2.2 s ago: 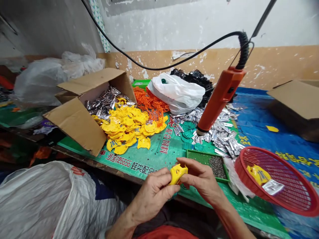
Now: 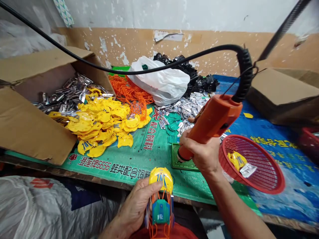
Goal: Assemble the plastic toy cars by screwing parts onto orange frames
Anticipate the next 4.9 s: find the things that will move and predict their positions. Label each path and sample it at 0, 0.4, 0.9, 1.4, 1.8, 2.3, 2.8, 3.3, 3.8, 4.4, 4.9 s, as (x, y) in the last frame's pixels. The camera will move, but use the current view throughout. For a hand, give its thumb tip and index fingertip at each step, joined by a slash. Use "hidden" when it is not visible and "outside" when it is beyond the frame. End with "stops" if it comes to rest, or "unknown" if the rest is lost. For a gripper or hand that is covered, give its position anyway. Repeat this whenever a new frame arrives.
orange electric screwdriver: (209, 125) (207, 126) (207, 128) (217, 125) hidden hidden hidden hidden (218, 129) (210, 130) (215, 130)
left hand: (164, 182)/(167, 188) (165, 181)/(167, 187) (165, 181)/(167, 186) (164, 179)/(167, 184) (166, 181)/(168, 185) (165, 181)/(165, 188) (165, 183)/(166, 193) (163, 181)/(165, 189) (162, 177)/(164, 184) (163, 176)/(164, 183) (162, 173)/(165, 180)
right hand: (180, 138)/(185, 136) (180, 139)/(185, 134) (178, 141)/(183, 136) (183, 138)/(190, 134) (186, 150)/(196, 120) (170, 154)/(174, 141) (166, 163)/(168, 156) (180, 164)/(191, 130) (181, 140)/(189, 132) (177, 142)/(183, 139) (181, 141)/(188, 142)

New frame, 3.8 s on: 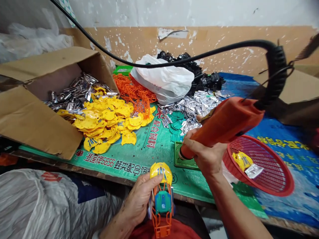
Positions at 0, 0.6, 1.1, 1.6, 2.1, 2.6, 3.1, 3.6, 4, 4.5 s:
orange electric screwdriver: (222, 126) (214, 128) (221, 126) (233, 140) (224, 144) (226, 148) (246, 132) (220, 130) (215, 131) (235, 123)
left hand: (164, 174)/(166, 182) (165, 173)/(166, 181) (165, 171)/(167, 177) (164, 171)/(166, 175) (164, 171)/(165, 175) (164, 172)/(164, 177) (164, 172)/(166, 178) (165, 171)/(166, 180) (169, 178)/(169, 183) (161, 177)/(169, 182)
right hand: (184, 139)/(192, 130) (180, 140)/(186, 137) (184, 139)/(191, 141) (187, 158)/(201, 122) (180, 162)/(184, 146) (176, 167)/(185, 135) (193, 147)/(206, 123) (182, 142)/(189, 131) (180, 142)/(187, 127) (191, 138)/(198, 128)

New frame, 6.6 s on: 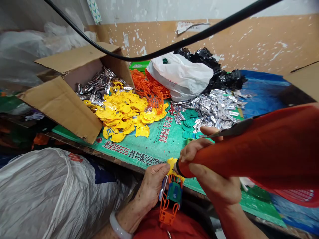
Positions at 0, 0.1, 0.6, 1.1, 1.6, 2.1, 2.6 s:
toy car body with yellow hood: (172, 191) (172, 191) (170, 192) (172, 194) (168, 192) (160, 181) (71, 223)
orange electric screwdriver: (252, 147) (253, 149) (269, 153) (252, 103) (207, 96) stops
left hand: (174, 164)/(171, 177) (173, 164)/(171, 176) (170, 164)/(172, 172) (169, 169)/(168, 176) (167, 168)/(169, 172) (151, 206)/(156, 173) outside/(65, 216)
right hand: (187, 162)/(194, 141) (186, 162)/(194, 144) (188, 165)/(193, 138) (210, 120)/(216, 117) (178, 169)/(174, 157) (173, 167)/(173, 162) (73, 193)/(85, 185)

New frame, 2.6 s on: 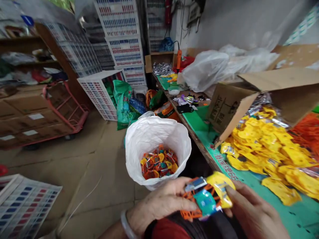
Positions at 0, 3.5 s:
large white woven sack: (157, 151) (184, 164)
right hand: (215, 178)/(211, 176) (245, 232)/(231, 225)

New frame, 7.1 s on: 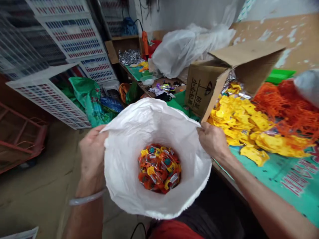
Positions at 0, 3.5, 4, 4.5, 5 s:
large white woven sack: (157, 159) (181, 141) stops
orange plastic car frame: hidden (301, 124) outside (303, 179) (304, 181)
left hand: (112, 134)/(110, 127) (313, 132)/(302, 125) outside (288, 168)/(295, 167) (292, 171)/(294, 169)

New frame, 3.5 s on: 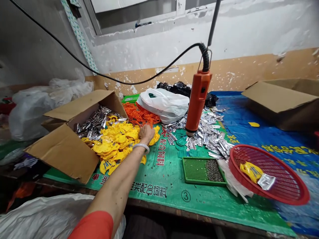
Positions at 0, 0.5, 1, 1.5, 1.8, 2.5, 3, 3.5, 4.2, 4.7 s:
orange plastic car frame: (148, 126) (145, 145) (149, 165) (148, 167) (152, 168) (159, 181) (158, 182) (159, 180) (156, 178) (158, 176)
teal plastic roof piece: hidden hidden hidden hidden (162, 169) (170, 183) (171, 179) (172, 180) (165, 177) (168, 178)
left hand: (154, 127)/(151, 125) (142, 144)/(146, 143) (146, 162)/(146, 159) (145, 164)/(145, 162) (154, 173)/(155, 165) (159, 174)/(161, 169) (159, 177)/(162, 171) (159, 176)/(162, 171) (161, 174)/(164, 169) (161, 173)/(166, 171)

